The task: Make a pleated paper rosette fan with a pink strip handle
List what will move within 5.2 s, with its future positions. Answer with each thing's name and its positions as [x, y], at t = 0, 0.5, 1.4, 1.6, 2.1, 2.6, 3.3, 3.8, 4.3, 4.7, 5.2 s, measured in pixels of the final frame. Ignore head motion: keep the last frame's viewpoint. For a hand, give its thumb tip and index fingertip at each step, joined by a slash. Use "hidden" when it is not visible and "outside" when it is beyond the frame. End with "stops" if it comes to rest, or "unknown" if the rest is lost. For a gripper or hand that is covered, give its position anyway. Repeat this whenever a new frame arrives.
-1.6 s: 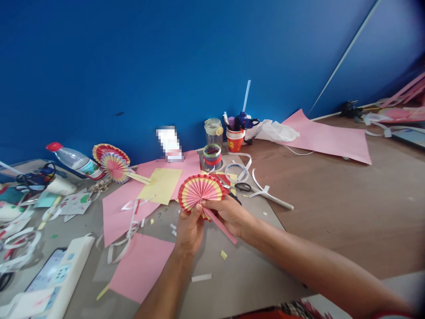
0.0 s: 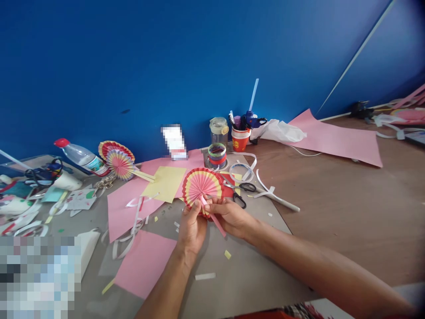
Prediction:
left hand: [201, 198]/[207, 196] [206, 201]/[208, 198] [211, 204]/[203, 195] [208, 203]/[200, 195] [202, 203]/[195, 195] unknown
right hand: [205, 208]/[208, 205] [208, 201]/[210, 203] [207, 203]/[208, 205] [207, 202]/[207, 198] [210, 200]/[210, 197] [213, 197]/[213, 196] [214, 201]/[213, 196] [208, 201]/[210, 192] [206, 202]/[212, 194] [207, 202]/[214, 197] [207, 196]/[214, 195]

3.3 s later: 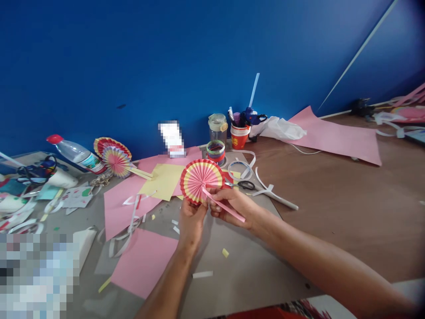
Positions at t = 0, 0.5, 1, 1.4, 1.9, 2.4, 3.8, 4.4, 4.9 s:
left hand: [208, 199]/[202, 191] [207, 198]/[200, 191] [208, 199]/[200, 190] [209, 202]/[203, 197] [208, 205]/[208, 200] [209, 203]/[205, 200] [214, 201]/[211, 192] stops
right hand: [211, 200]/[211, 194] [206, 200]/[208, 191] [204, 200]/[210, 192] [205, 200]/[212, 196] [205, 194]/[213, 193] [224, 177]/[222, 170] [211, 193]/[211, 187] [211, 192]/[211, 187] [207, 198]/[209, 189]

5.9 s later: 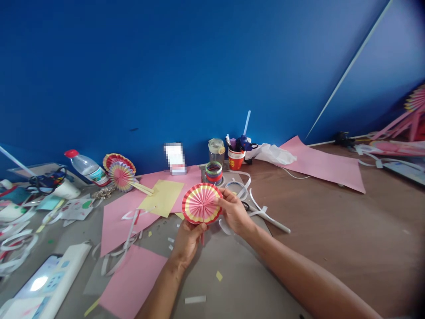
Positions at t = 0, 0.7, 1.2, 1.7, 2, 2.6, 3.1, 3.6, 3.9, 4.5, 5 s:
pleated paper rosette fan with pink handle: [203, 204] [195, 201] [191, 200] [199, 198] [205, 196] [200, 206] stops
small square pink paper sheet: [132, 281] [132, 281] [132, 281] [132, 281] [132, 281] [132, 281] [132, 281] [132, 281] [132, 281] [132, 281] [131, 290]
left hand: [210, 224]/[206, 216] [202, 219]/[198, 214] [198, 217]/[194, 211] [201, 219]/[200, 211] [187, 212]/[181, 206] [198, 215]/[203, 215] [182, 217]/[188, 216] [163, 218]/[166, 218] [170, 221]/[171, 213] [157, 210]/[161, 212] [159, 280]/[164, 263]
right hand: [216, 198]/[215, 192] [220, 196]/[214, 191] [214, 204]/[208, 197] [210, 203]/[211, 195] [216, 200]/[215, 192] [212, 209]/[207, 194] [206, 221]/[202, 222] [226, 187]/[221, 186] [229, 177]/[225, 168] [220, 190]/[212, 182] [216, 208]/[212, 208]

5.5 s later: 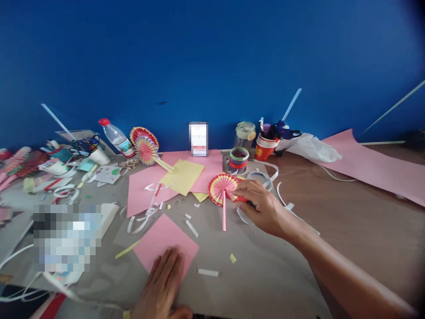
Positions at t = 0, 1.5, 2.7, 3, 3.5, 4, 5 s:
small square pink paper sheet: [166, 248] [221, 215] [216, 219] [217, 218] [219, 216] [218, 213] [217, 212]
left hand: [182, 294]/[184, 257] [203, 247]/[222, 245] [207, 257]/[212, 257] [206, 254]/[210, 255] [203, 255]/[208, 258] [203, 251]/[207, 254] [202, 246]/[203, 253]
right hand: [240, 200]/[230, 194] [240, 245]/[223, 224] [233, 255]/[234, 258] [236, 257]/[234, 260] [243, 255]/[239, 258] [240, 250]/[242, 255] [241, 248]/[240, 252]

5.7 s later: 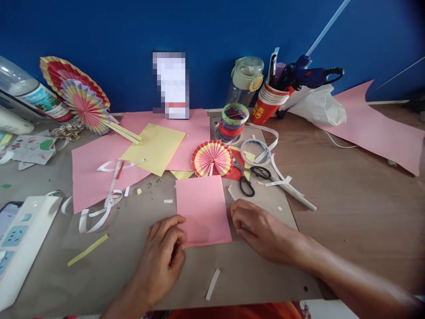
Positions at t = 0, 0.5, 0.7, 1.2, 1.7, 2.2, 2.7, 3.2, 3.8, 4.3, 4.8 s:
left hand: [174, 242]/[182, 246] [184, 244]/[193, 244] [188, 245]/[197, 244] [191, 250]/[199, 249] [190, 238]/[194, 242] [190, 237]/[193, 239] [175, 240]/[179, 242] [194, 242]/[202, 243] [191, 242]/[197, 246] [188, 231]/[191, 238] [186, 230]/[190, 233]
right hand: [245, 225]/[242, 232] [223, 240]/[227, 246] [223, 237]/[226, 242] [225, 237]/[227, 243] [221, 230]/[228, 236] [230, 225]/[231, 227] [233, 222]/[235, 225] [233, 226]/[233, 231] [222, 233]/[227, 239] [226, 225]/[234, 231] [233, 223]/[240, 224]

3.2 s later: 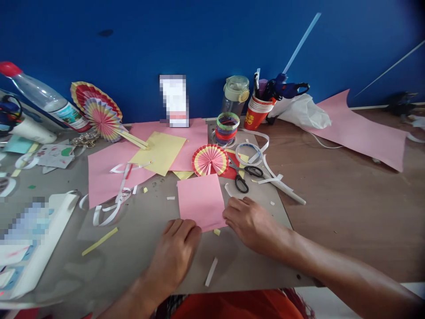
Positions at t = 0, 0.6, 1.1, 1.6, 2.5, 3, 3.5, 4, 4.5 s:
small square pink paper sheet: [201, 202] [202, 203] [204, 202] [206, 201] [206, 201] [205, 201] [204, 199] [199, 208] [212, 213]
left hand: [194, 233]/[201, 234] [191, 233]/[196, 237] [189, 225]/[191, 231] [187, 224]/[190, 226] [211, 253]/[215, 230] [176, 242]/[182, 232] [187, 242]/[189, 233] [201, 226]/[200, 218] [206, 215]/[208, 204]
right hand: [229, 219]/[229, 224] [219, 225]/[224, 231] [223, 219]/[230, 224] [229, 217]/[236, 218] [228, 217]/[232, 214] [228, 218]/[233, 215] [227, 219]/[227, 219] [225, 232]/[224, 237] [240, 200]/[226, 178]

